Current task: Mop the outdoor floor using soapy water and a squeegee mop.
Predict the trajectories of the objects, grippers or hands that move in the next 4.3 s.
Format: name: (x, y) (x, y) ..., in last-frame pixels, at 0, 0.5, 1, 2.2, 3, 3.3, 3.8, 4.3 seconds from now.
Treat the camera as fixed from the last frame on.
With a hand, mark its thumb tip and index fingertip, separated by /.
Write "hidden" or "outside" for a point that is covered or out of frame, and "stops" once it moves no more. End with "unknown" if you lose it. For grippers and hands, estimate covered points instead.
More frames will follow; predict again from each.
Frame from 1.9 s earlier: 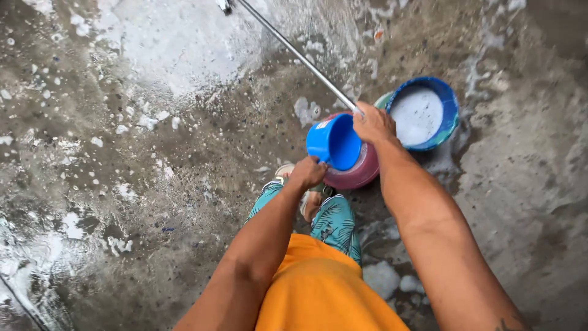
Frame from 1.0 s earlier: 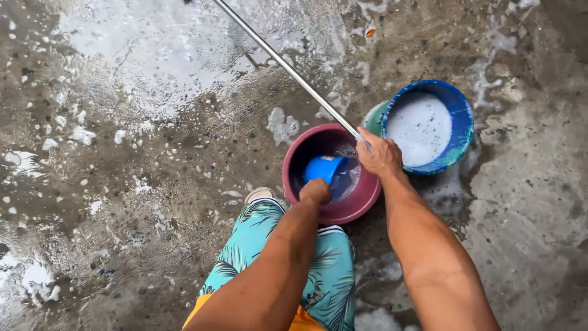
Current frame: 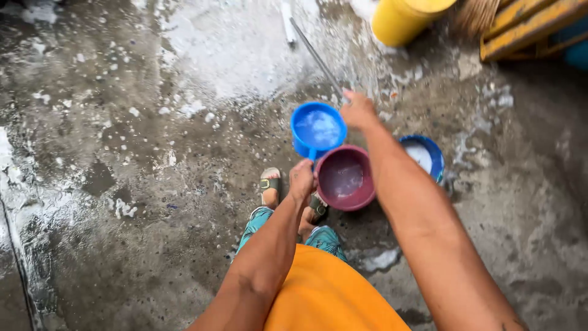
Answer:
blue plastic water dipper: (318, 130) (269, 55) (284, 58) (270, 78) (269, 69) (279, 76) (281, 74) (305, 73)
squeegee mop with metal handle: (315, 57) (311, 62) (315, 81) (287, 50) (272, 34) (316, 81) (336, 83) (342, 94)
left hand: (312, 162)/(320, 162) (295, 89)/(289, 89) (297, 88)/(299, 88) (283, 111)/(285, 108) (284, 104)/(285, 101) (292, 111)/(295, 108) (294, 108)/(297, 106) (306, 109)/(311, 107)
right hand: (346, 105)/(347, 92) (331, 102)/(332, 96) (352, 128)/(352, 117) (333, 106)/(330, 99) (325, 101)/(322, 91) (362, 135)/(353, 110) (380, 158)/(379, 134) (381, 164)/(381, 141)

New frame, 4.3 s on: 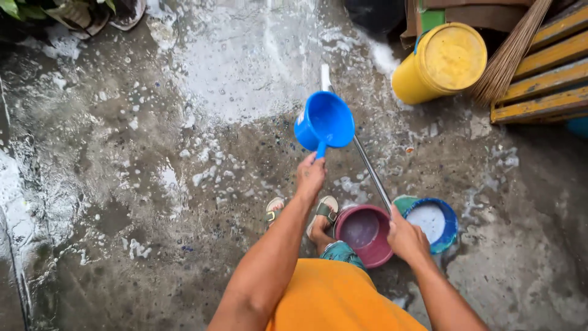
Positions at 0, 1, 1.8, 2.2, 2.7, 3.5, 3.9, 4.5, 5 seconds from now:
blue plastic water dipper: (324, 122) (332, 117) (322, 127) (311, 131) (300, 123) (283, 124) (272, 126) (251, 123) (222, 118)
squeegee mop with metal handle: (356, 144) (363, 139) (349, 100) (343, 152) (331, 153) (301, 116) (274, 90) (251, 87) (251, 112)
left hand: (322, 156)/(327, 154) (325, 153)/(329, 148) (324, 163)/(327, 161) (314, 167)/(316, 162) (304, 158)/(304, 153) (286, 159)/(286, 152) (279, 161)/(283, 158) (263, 156)/(267, 152) (254, 151)/(246, 141)
right hand: (389, 216)/(390, 193) (391, 215)/(393, 191) (363, 159)/(366, 145) (372, 218)/(369, 193) (372, 214)/(365, 189) (333, 176)/(332, 162) (316, 152)/(314, 143) (306, 140)/(302, 130) (295, 150)/(291, 144)

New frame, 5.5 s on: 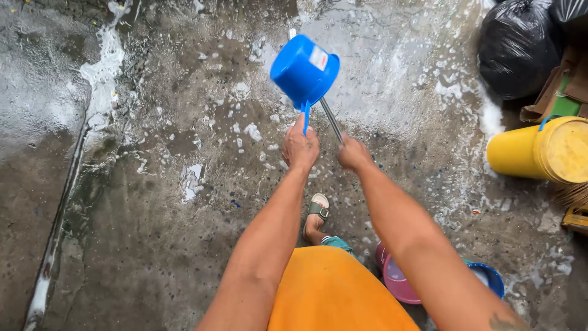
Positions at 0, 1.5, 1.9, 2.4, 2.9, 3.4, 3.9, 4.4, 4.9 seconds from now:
blue plastic water dipper: (304, 72) (332, 118) (331, 127) (337, 128) (347, 131) (355, 131) (351, 130) (365, 136) (358, 147)
squeegee mop with metal handle: (323, 103) (353, 92) (357, 125) (367, 147) (377, 155) (382, 144) (386, 98) (379, 133) (375, 183)
left hand: (309, 133)/(301, 112) (330, 156)/(330, 149) (332, 166)/(332, 160) (336, 167)/(336, 160) (340, 168)/(340, 160) (344, 166)/(346, 161) (343, 164)/(344, 158) (357, 169)/(356, 162) (352, 179)/(350, 174)
right hand: (343, 146)/(344, 133) (367, 155)/(366, 152) (374, 190)/(376, 180) (380, 218)/(383, 206) (387, 229)/(390, 216) (388, 220)/(392, 209) (392, 133)/(386, 132) (383, 190)/(385, 184) (381, 223)/(386, 208)

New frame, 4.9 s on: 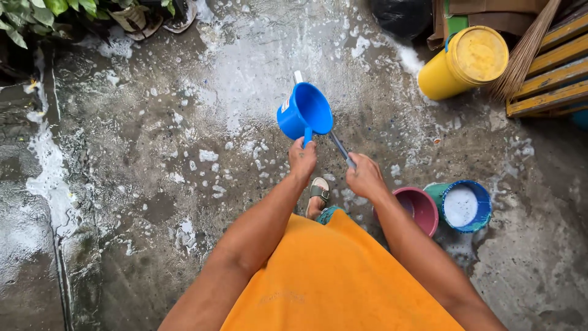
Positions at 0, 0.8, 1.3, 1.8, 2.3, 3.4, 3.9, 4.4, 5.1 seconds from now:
blue plastic water dipper: (305, 112) (291, 110) (283, 112) (270, 111) (267, 114) (261, 115) (306, 121) (315, 119) (330, 114)
squeegee mop with metal handle: (333, 136) (303, 80) (289, 80) (280, 84) (273, 86) (271, 73) (338, 117) (349, 122) (352, 102)
left hand: (313, 142)/(311, 139) (302, 143)/(300, 140) (293, 144)/(291, 140) (285, 143)/(284, 141) (283, 144)/(281, 140) (280, 147)/(278, 143) (311, 154)/(310, 148) (321, 153)/(321, 146) (333, 146)/(331, 141)
right hand: (352, 168)/(351, 154) (321, 149)/(321, 143) (325, 153)/(320, 140) (322, 151)/(318, 139) (323, 155)/(315, 136) (305, 121)/(303, 114) (366, 183)/(364, 164) (375, 188)/(375, 168) (380, 168)/(375, 148)

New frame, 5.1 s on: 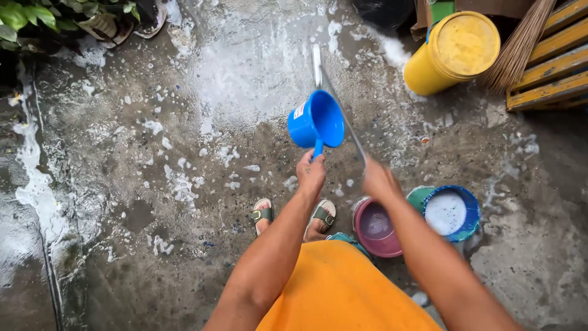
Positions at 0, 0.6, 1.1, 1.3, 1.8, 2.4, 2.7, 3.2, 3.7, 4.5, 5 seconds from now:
blue plastic water dipper: (316, 121) (315, 114) (309, 118) (310, 113) (323, 120) (337, 134) (337, 132) (344, 146) (360, 151) (387, 178) (403, 184)
squeegee mop with metal handle: (339, 107) (331, 77) (326, 91) (334, 86) (349, 86) (365, 148) (375, 114) (369, 116) (381, 113) (391, 122) (405, 123)
left hand: (321, 155)/(320, 149) (324, 149)/(321, 144) (321, 153)/(317, 148) (320, 154)/(316, 148) (328, 159)/(325, 153) (339, 171)/(338, 166) (341, 172)/(339, 168) (348, 180)/(348, 177) (360, 186)/(357, 182) (384, 213)/(382, 215) (395, 209)/(390, 206)
right hand: (372, 174)/(367, 153) (347, 128)/(351, 120) (351, 150)/(350, 144) (359, 147)/(360, 135) (351, 144)/(360, 136) (385, 209)/(383, 188) (386, 184)/(387, 172) (382, 182)/(384, 165) (398, 182)/(401, 164) (424, 194)/(429, 180) (447, 200)/(450, 197)

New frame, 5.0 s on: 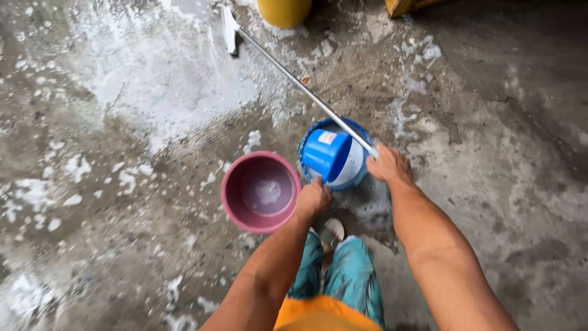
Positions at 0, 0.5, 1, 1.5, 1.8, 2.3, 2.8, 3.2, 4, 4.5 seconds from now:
blue plastic water dipper: (326, 154) (332, 156) (329, 150) (283, 135) (272, 99) (294, 88) (303, 86) (301, 86) (251, 102) (221, 94)
squeegee mop with metal handle: (300, 85) (304, 83) (306, 81) (311, 102) (327, 124) (312, 61) (323, 47) (332, 57) (286, 123) (236, 90)
left hand: (324, 185)/(321, 183) (332, 176)/(329, 177) (320, 183)/(323, 185) (293, 163)/(296, 167) (289, 129)/(292, 133) (292, 122)/(295, 125) (296, 130)/(300, 130) (293, 133)/(296, 132) (258, 146)/(261, 143) (234, 138)/(237, 135)
right hand: (371, 158)/(377, 153) (379, 164)/(385, 160) (380, 140)/(380, 139) (339, 182)/(340, 167) (367, 206)/(366, 184) (333, 156)/(335, 145) (343, 147)/(348, 131) (344, 149)/(350, 132) (311, 180)/(310, 154) (278, 155)/(277, 133)

